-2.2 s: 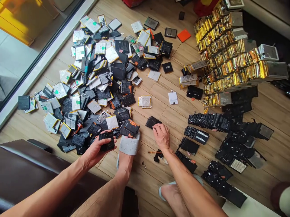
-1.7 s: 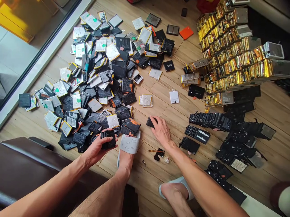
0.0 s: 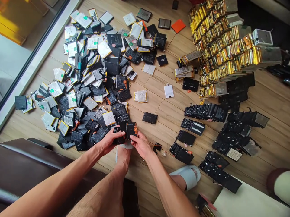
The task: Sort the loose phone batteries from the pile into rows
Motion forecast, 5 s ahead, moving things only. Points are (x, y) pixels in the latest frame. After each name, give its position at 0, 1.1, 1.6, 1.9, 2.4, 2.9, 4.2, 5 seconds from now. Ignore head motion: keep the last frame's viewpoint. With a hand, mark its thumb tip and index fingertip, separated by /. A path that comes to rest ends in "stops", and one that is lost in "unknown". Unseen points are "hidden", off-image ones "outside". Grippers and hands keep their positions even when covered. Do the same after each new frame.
stack of black batteries: (119, 134) (120, 134) (123, 138) (121, 141) (122, 135) (125, 134) (126, 135) (132, 133)
black battery with orange tab: (132, 130) (134, 132) (130, 131) (130, 132) (132, 137) (136, 135) (148, 117) (149, 116)
left hand: (126, 133)/(126, 128) (125, 136)/(124, 129) (131, 138)/(128, 131) (127, 141)/(127, 132) (128, 136)/(127, 128) (131, 134)/(130, 124) (131, 134)/(130, 127) (135, 128)/(136, 123)
right hand: (130, 136)/(132, 131) (136, 130)/(137, 134) (126, 131)/(131, 124) (125, 134)/(133, 123) (132, 140)/(133, 129) (140, 132)/(139, 129) (150, 123)/(148, 110) (146, 127)/(147, 123)

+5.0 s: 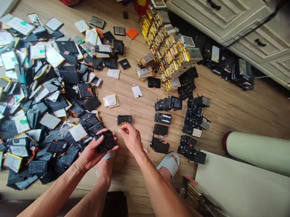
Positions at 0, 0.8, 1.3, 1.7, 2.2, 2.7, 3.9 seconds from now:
stack of black batteries: (106, 142) (120, 141) (127, 139) (147, 138) (139, 136) (139, 138) (171, 119)
slim black battery: hidden hidden hidden (155, 137) (153, 133) (146, 127) (146, 127)
left hand: (107, 136)/(109, 130) (118, 136)/(122, 131) (130, 135)/(128, 129) (148, 133)/(146, 129) (143, 136)/(141, 126) (135, 126)/(141, 129) (147, 134)/(144, 135)
right hand: (120, 131)/(121, 127) (122, 149)/(126, 140) (131, 147)/(133, 139) (155, 143)/(153, 139) (155, 141)/(151, 134) (142, 144)/(146, 138) (176, 126)/(174, 120)

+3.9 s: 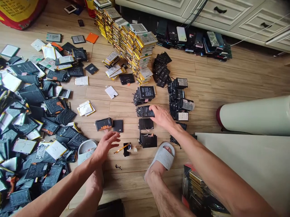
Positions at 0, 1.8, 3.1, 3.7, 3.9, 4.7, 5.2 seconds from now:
slim black battery: (118, 126) (105, 124) (92, 127) (95, 127) stops
bunch of black batteries: hidden hidden hidden hidden hidden (52, 159) (47, 164)
black battery with printed text: hidden hidden hidden hidden (81, 133) (75, 135) (70, 160)
left hand: (119, 133)/(120, 135) (97, 133)/(92, 127) (80, 136)/(78, 125) (45, 156)/(48, 153) (30, 160)/(36, 153) (48, 165)/(51, 157) (55, 160)/(52, 155)
right hand: (153, 117)/(150, 111) (111, 125)/(107, 121) (95, 129)/(90, 121) (85, 139)/(82, 136) (82, 143)/(83, 136) (76, 136)/(77, 133) (72, 162)/(73, 155)

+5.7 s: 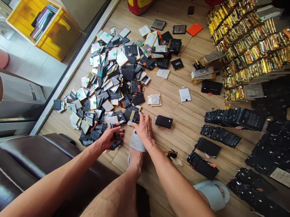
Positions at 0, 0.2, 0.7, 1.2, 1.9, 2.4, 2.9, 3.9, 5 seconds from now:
bunch of black batteries: (116, 134) (115, 137) (115, 136) (115, 138) (118, 138) (118, 136) (116, 137) (102, 136) (114, 143)
left hand: (121, 128)/(118, 125) (120, 133)/(117, 127) (116, 142)/(112, 135) (120, 137)/(122, 137) (112, 123)/(123, 129) (122, 131)/(119, 129) (118, 127)/(121, 129) (110, 130)/(106, 127) (113, 127)/(123, 135)
right hand: (135, 124)/(137, 113) (134, 123)/(135, 112) (134, 125)/(135, 115) (120, 139)/(123, 126) (125, 134)/(123, 129) (124, 135)/(123, 134) (116, 141)/(118, 135) (120, 140)/(122, 136) (121, 142)/(116, 139)

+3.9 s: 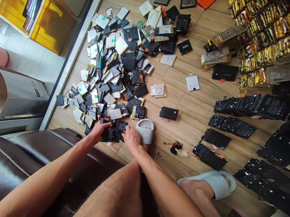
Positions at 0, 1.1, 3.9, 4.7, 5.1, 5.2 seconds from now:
bunch of black batteries: (106, 130) (118, 135) (97, 138) (128, 118) (126, 131) (126, 130)
dark battery with printed label: (122, 127) hidden (122, 127) (147, 118) (142, 127) (139, 128)
left hand: (113, 123)/(110, 120) (116, 120)/(126, 128) (105, 137)/(103, 133) (134, 124)/(132, 117) (122, 118)/(132, 120) (121, 116)/(132, 118)
right hand: (124, 133)/(126, 129) (125, 135)/(120, 132) (126, 126)/(124, 123) (146, 118)/(148, 114) (145, 122)/(144, 120) (142, 124)/(141, 123)

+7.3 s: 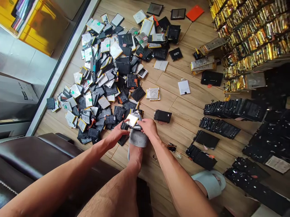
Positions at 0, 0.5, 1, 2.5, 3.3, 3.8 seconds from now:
bunch of black batteries: (125, 127) (125, 125) (122, 128) (133, 119) (141, 120) (129, 117)
white battery with yellow edges: (132, 120) (137, 122) hidden (139, 124) (141, 131) (143, 135)
black battery with white print: (136, 127) (141, 130) (146, 125) (146, 125) (145, 122) (141, 123)
left hand: (131, 133)/(130, 120) (131, 130)/(132, 118) (128, 127)/(127, 117) (138, 125)/(137, 111) (145, 128)/(148, 116) (132, 112)/(135, 110)
right hand: (137, 121)/(138, 125) (138, 133)/(140, 131) (142, 130)/(142, 128) (147, 131)/(148, 131) (146, 121)/(143, 123) (147, 131)/(143, 125)

